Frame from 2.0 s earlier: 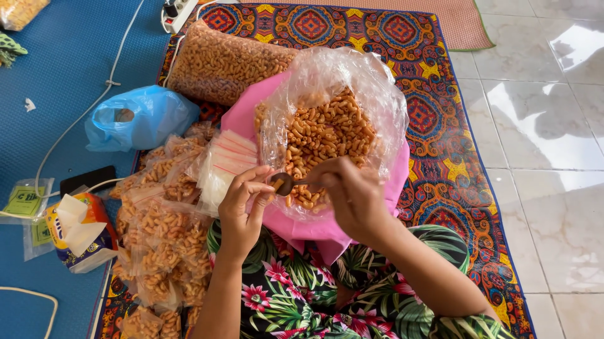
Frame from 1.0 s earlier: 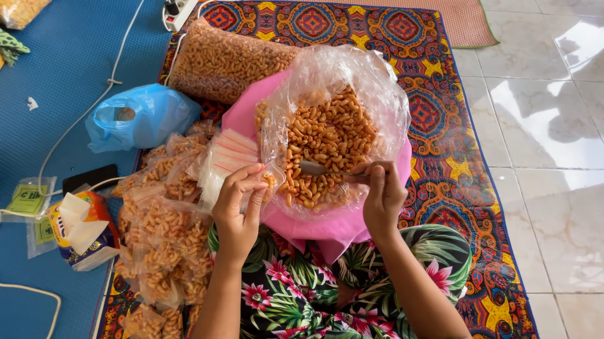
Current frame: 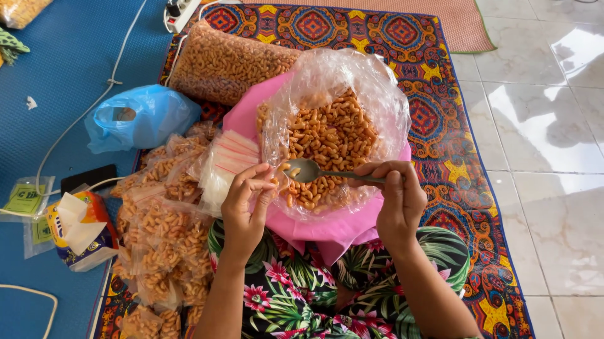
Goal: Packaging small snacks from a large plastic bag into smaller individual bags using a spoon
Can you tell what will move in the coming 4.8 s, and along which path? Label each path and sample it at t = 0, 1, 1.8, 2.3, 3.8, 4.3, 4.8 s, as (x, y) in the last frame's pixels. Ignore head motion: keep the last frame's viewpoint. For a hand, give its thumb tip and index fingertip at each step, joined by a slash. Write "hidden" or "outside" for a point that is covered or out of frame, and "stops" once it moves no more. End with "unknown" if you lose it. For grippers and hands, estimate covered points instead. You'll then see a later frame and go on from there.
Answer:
metal spoon: (332, 173) (352, 179) (340, 181) (343, 176) (301, 186) (351, 169) (332, 172)
left hand: (273, 186)/(275, 189) (276, 187)/(279, 190) (278, 191)/(281, 194) (261, 192)/(265, 193) (272, 193)/(268, 192) (266, 203)/(265, 201) (274, 192)/(276, 193)
right hand: (398, 170)/(378, 175) (377, 186)/(364, 190) (402, 183)/(378, 181) (396, 178)/(369, 174) (337, 211)/(326, 208) (413, 184)/(395, 180) (366, 190)/(350, 191)

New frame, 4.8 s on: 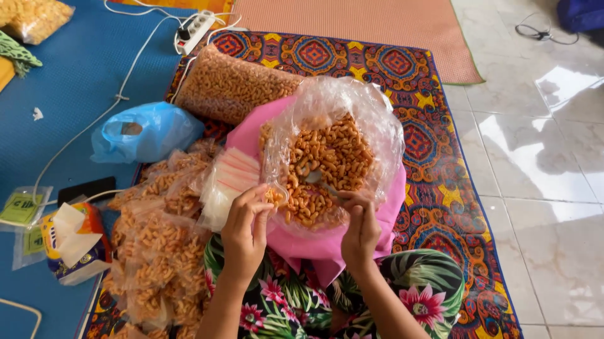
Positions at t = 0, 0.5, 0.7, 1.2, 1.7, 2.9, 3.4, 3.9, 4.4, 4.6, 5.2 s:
metal spoon: (327, 187) (345, 198) (329, 199) (310, 194) (394, 159) hidden hidden hidden hidden hidden hidden
small clear zip bag: (275, 197) (281, 201) (285, 201) (289, 199) (314, 196) (331, 219) (335, 236) (330, 234) (337, 292) (337, 307) (139, 247)
left hand: (272, 205)/(273, 206) (277, 205)/(279, 209) (283, 206)/(286, 210) (280, 200)/(285, 205) (306, 180)/(304, 176) (326, 198)/(322, 199) (346, 237)/(353, 212) (346, 241)/(345, 227) (331, 300)/(329, 291) (311, 316)/(324, 309) (143, 232)/(150, 231)
right hand: (360, 205)/(344, 206) (411, 196)/(383, 198) (367, 189)/(342, 192) (320, 179)/(310, 179) (495, 163)/(457, 146) (359, 212)/(357, 200) (356, 223)/(357, 216) (353, 232)/(353, 228) (359, 292)/(353, 286) (355, 298)/(353, 293) (359, 278)/(351, 281)

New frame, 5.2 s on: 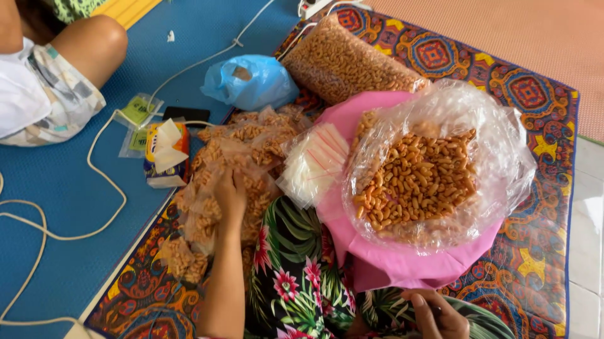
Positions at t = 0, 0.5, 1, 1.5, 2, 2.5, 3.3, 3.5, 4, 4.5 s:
small clear zip bag: (229, 179) (218, 183) hidden hidden hidden hidden hidden hidden hidden hidden
small clear zip bag: hidden hidden hidden (317, 205) (361, 270) (382, 275) (385, 278) (384, 280) (396, 278) (400, 279)
left hand: (237, 168)/(241, 170) (219, 180)/(220, 172) (320, 184)/(313, 167) (330, 199)/(323, 185) (370, 268)/(375, 246) (379, 269)/(383, 263) (382, 279)/(384, 272) (387, 280)/(389, 273) (396, 280)/(399, 275) (408, 295)/(393, 278)
right hand: (417, 301)/(407, 299) (418, 295)/(406, 295) (424, 300)/(409, 298) (420, 301)/(407, 300) (386, 277)/(386, 264) (410, 277)/(401, 274) (412, 291)/(400, 281) (408, 295)/(400, 286) (406, 287)/(410, 289) (416, 283)/(423, 270)

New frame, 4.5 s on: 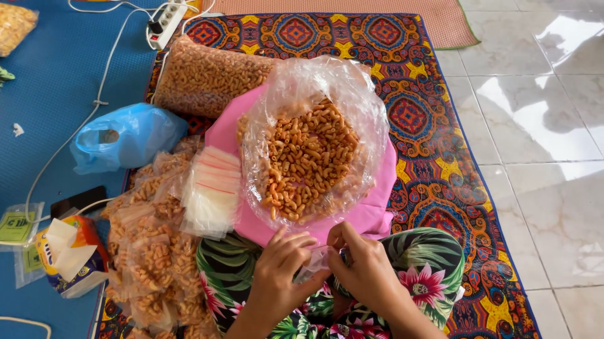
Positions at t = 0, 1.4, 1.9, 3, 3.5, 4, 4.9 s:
metal spoon: hidden hidden hidden (334, 165) (338, 178) (335, 194) (327, 180)
small clear zip bag: (316, 261) (315, 259) (289, 255) (250, 228) (271, 203) (281, 202) (296, 196)
left hand: (328, 270)/(308, 264) (328, 269)/(324, 254) (291, 253)/(289, 243) (248, 225)/(246, 217) (271, 204)/(270, 206) (277, 202)/(278, 201) (298, 193)/(300, 189)
right hand: (332, 255)/(332, 242) (331, 259)/(327, 229) (357, 240)/(340, 238) (356, 191)/(344, 179) (362, 204)/(348, 199) (365, 196)/(350, 203) (354, 158)/(340, 168)

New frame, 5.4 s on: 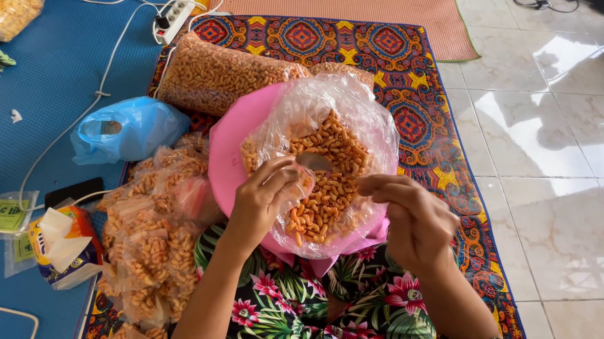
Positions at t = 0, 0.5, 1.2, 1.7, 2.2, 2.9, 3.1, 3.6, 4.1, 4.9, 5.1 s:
metal spoon: (338, 173) (341, 172) (362, 169) (309, 187) (339, 169) (329, 187) (327, 181) (357, 175) (305, 189) (343, 184) (328, 181)
small clear zip bag: (296, 186) (272, 198) (294, 193) (291, 191) (295, 192) (270, 194) (278, 191) (285, 192) (290, 201) (261, 195) (272, 191)
left hand: (295, 182)/(300, 181) (271, 191)/(274, 192) (295, 182)/(300, 184) (291, 177)/(296, 180) (294, 178)/(299, 181) (273, 181)/(274, 181) (278, 181)/(280, 180) (284, 182)/(290, 184) (287, 192)/(294, 191) (251, 177)/(256, 180) (269, 183)/(271, 183)
right hand: (393, 202)/(369, 197) (376, 175)/(360, 181) (425, 148)/(404, 158) (334, 169)/(324, 176) (407, 176)/(379, 177) (370, 187)/(356, 195) (371, 183)/(357, 189) (423, 166)/(402, 173) (331, 179)/(319, 183) (367, 181)/(356, 186) (357, 183)/(346, 190)

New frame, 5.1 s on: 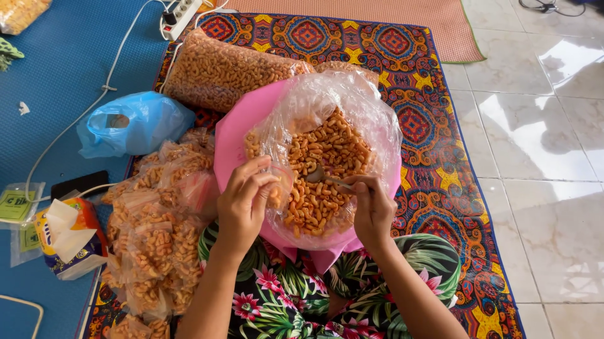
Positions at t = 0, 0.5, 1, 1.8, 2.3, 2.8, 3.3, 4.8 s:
metal spoon: (333, 181) (364, 179) (317, 180) (357, 205) hidden hidden hidden hidden
small clear zip bag: (277, 189) (289, 192) (286, 198) (301, 215) (327, 233) (332, 240) (316, 274) hidden
left hand: (274, 182)/(277, 181) (291, 186)/(294, 186) (289, 191)/(293, 192) (303, 209)/(303, 192) (328, 229)/(327, 223) (327, 231)/(338, 227) (322, 283)/(321, 277) (210, 203)/(213, 187)
right hand: (363, 183)/(352, 190) (437, 173)/(412, 180) (351, 171)/(332, 169) (438, 232)/(420, 221) (340, 237)/(347, 231) (351, 237)/(351, 236) (335, 280)/(334, 280) (357, 251)/(349, 250)

